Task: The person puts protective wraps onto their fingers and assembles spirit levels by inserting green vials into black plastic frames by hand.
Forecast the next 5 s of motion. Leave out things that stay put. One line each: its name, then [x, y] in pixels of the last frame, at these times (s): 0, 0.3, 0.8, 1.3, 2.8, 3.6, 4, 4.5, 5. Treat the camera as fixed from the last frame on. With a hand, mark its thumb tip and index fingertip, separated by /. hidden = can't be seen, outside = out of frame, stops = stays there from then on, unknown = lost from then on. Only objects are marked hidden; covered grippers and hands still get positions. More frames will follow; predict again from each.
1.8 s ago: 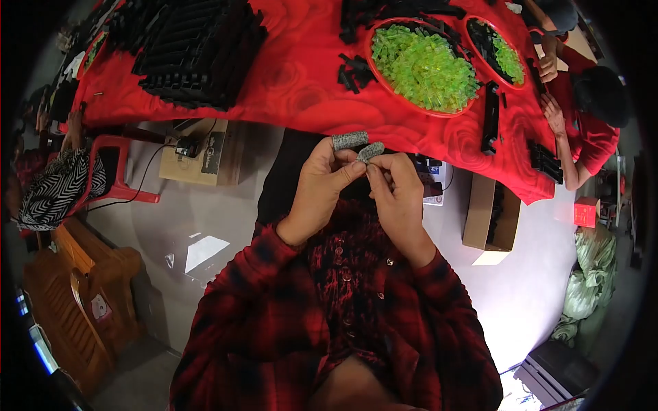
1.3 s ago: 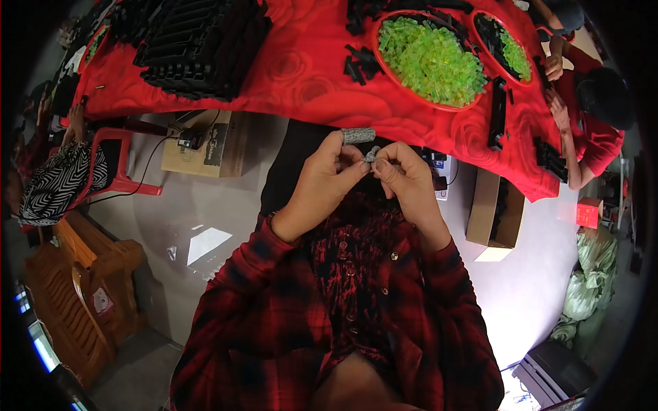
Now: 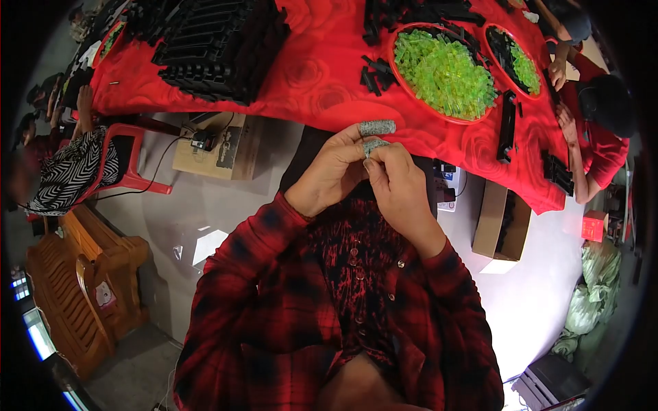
grey knitted finger wrap: [374, 147] [370, 147] [374, 131] hidden [349, 123] [347, 126] [350, 131] [360, 134] [353, 116]
left hand: [376, 146]/[386, 126] [358, 145]/[368, 130] [365, 132]/[370, 116] [355, 136]/[353, 128] [344, 112]/[385, 130] [345, 120]/[389, 140] [345, 124]/[382, 140] [366, 129]/[358, 100] [349, 118]/[348, 96]
right hand: [369, 163]/[377, 157] [363, 166]/[369, 159] [373, 150]/[384, 141] [370, 144]/[375, 138] [350, 147]/[358, 136] [357, 148]/[361, 133] [353, 154]/[361, 141] [355, 157]/[361, 152] [358, 142]/[362, 130]

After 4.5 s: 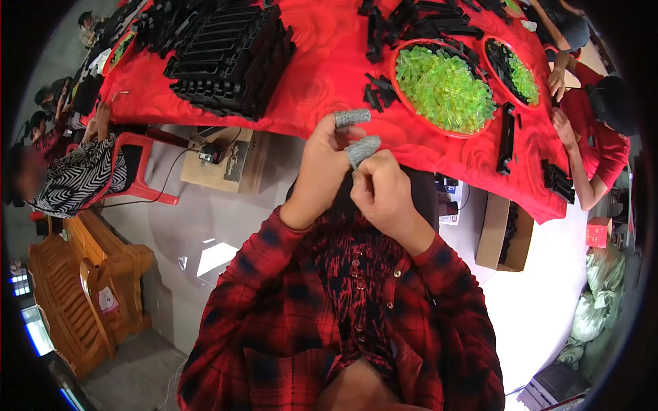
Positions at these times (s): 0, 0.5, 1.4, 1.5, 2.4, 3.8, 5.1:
black plastic spirit level frame: [375, 36] [375, 36] [375, 36] [375, 36] [375, 36] [385, 140] [372, 164]
grey knitted finger wrap: [362, 150] [356, 133] [367, 129] [373, 121] hidden [379, 179] [355, 167]
left hand: [368, 145]/[361, 118] [352, 135]/[352, 113] [354, 127]/[356, 106] [372, 124]/[377, 107] [352, 44]/[343, 44] [386, 170]/[377, 145] [360, 154]/[386, 161]
right hand: [357, 172]/[363, 167] [360, 158]/[365, 146] [364, 145]/[372, 134] [372, 135]/[380, 126] [382, 134]/[388, 127] [396, 122]/[390, 125] [425, 83]/[435, 83]

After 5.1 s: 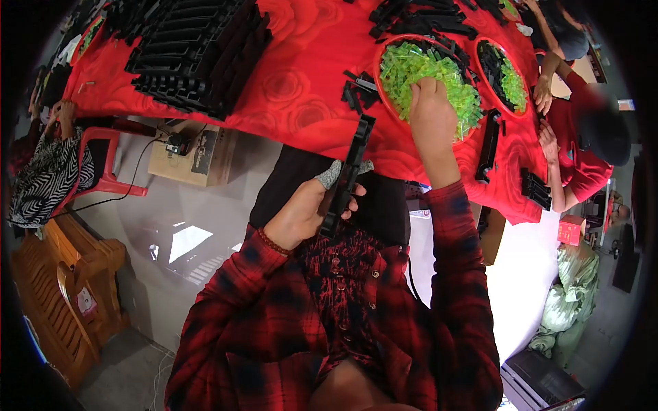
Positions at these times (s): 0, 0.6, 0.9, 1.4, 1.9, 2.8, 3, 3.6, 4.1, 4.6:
black plastic spirit level frame: [347, 175] [342, 177] [345, 175] [346, 183] [342, 188] [341, 189] [341, 190] [341, 190] [335, 185] [335, 186]
green vial: hidden hidden [417, 99] [346, 179] [343, 182] [340, 182] hidden hidden hidden hidden
grey knitted finger wrap: [329, 176] [322, 173] [316, 168] [321, 173] [321, 176] [321, 176] [320, 174] [323, 175] [313, 171] [315, 172]
left hand: [336, 163]/[363, 170] [327, 159]/[362, 170] [319, 153]/[361, 168] [323, 158]/[363, 174] [321, 162]/[357, 176] [320, 164]/[352, 179] [319, 161]/[352, 176] [321, 164]/[354, 178] [312, 159]/[347, 172] [314, 161]/[343, 175]
right hand: [412, 87]/[424, 88] [413, 87]/[424, 90] [420, 100]/[419, 97] [352, 167]/[353, 165] [352, 177]/[352, 173] [347, 182]/[350, 174] [351, 176]/[352, 170] [352, 174]/[352, 174] [348, 176]/[352, 160] [344, 176]/[346, 171]

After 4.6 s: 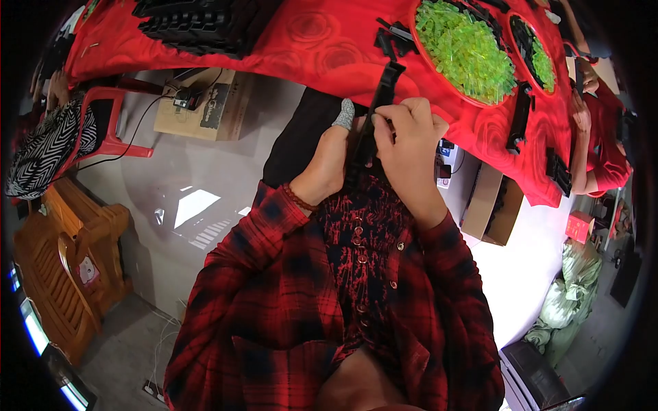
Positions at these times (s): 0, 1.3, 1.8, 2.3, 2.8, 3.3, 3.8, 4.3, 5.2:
black plastic spirit level frame: [373, 125] [364, 125] [365, 125] [366, 126] [369, 127] [358, 122] [362, 123] [364, 127] [369, 127]
grey knitted finger wrap: [344, 115] [337, 117] [340, 118] [345, 122] [352, 128] [337, 112] [337, 112] [339, 115] [341, 118]
right hand: [380, 119]/[382, 113] [369, 122]/[372, 100] [368, 127]/[393, 108] [365, 123]/[374, 118] [370, 124]/[379, 122] [362, 134]/[365, 111] [359, 132]/[366, 112] [359, 133]/[364, 122] [371, 125]/[374, 125]

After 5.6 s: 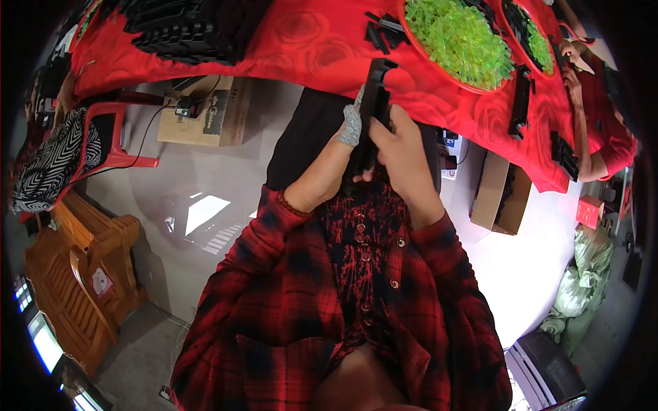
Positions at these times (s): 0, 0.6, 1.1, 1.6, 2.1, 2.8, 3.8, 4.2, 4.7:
black plastic spirit level frame: [365, 123] [395, 125] [382, 131] [379, 130] [383, 127] [376, 130] [384, 124] [385, 121] [375, 116]
green vial: hidden [388, 127] [387, 131] [382, 132] [381, 135] [366, 150] [388, 120] [380, 117] [371, 115]
grey knitted finger wrap: [351, 125] [362, 141] [359, 140] [352, 140] [350, 139] [347, 134] [347, 134] [344, 130] [341, 129]
left hand: [352, 108]/[381, 119] [373, 133]/[385, 109] [371, 130]/[386, 115] [361, 128]/[379, 113] [361, 130]/[379, 113] [357, 127]/[372, 116] [358, 121]/[376, 108] [357, 118]/[379, 112] [349, 118]/[381, 127]
right hand: [369, 119]/[367, 122] [397, 131]/[381, 105] [390, 123]/[382, 108] [410, 126]/[385, 108] [390, 131]/[387, 111] [379, 143]/[384, 133] [406, 117]/[394, 108] [405, 116]/[400, 117] [425, 113]/[410, 109]

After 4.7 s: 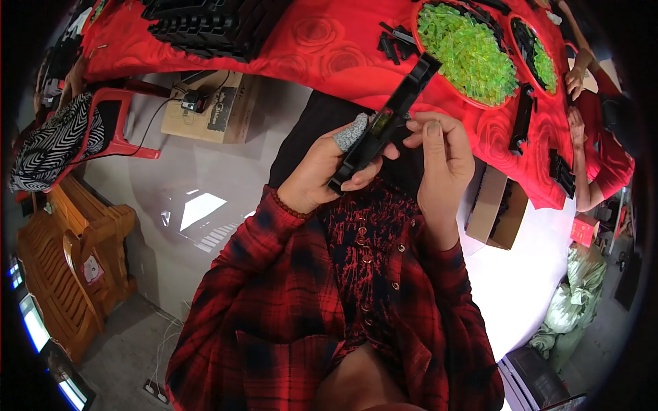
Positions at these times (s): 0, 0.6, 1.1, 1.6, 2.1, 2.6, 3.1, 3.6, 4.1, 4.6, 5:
black plastic spirit level frame: [385, 123] [389, 132] [372, 137] [367, 130] [403, 132] [411, 131] [401, 127] [384, 114] [368, 107] [353, 69] [342, 58]
green vial: [380, 122] [384, 131] [379, 129] [376, 123] [400, 126] [406, 127] hidden hidden hidden [352, 67] hidden
grey knitted finger wrap: [351, 134] [353, 134] [350, 115] [359, 104] [366, 116] [375, 131] [377, 142] [364, 129] [350, 128] [330, 83] [348, 88]
left hand: [360, 123]/[389, 134] [361, 116]/[392, 132] [368, 115]/[385, 129] [377, 109]/[386, 121] [386, 108]/[400, 133] [389, 119]/[415, 136] [385, 131]/[402, 122] [370, 118]/[386, 112] [359, 121]/[370, 107] [333, 61]/[367, 72] [360, 76]/[358, 63]
right hand: [434, 124]/[419, 118] [440, 126]/[444, 105] [438, 130]/[438, 103] [427, 131]/[422, 112] [469, 117]/[475, 93] [473, 118]/[472, 90] [400, 131]/[419, 98] [384, 124]/[397, 94] [366, 119]/[380, 93] [393, 58]/[399, 45] [386, 55]/[394, 48]

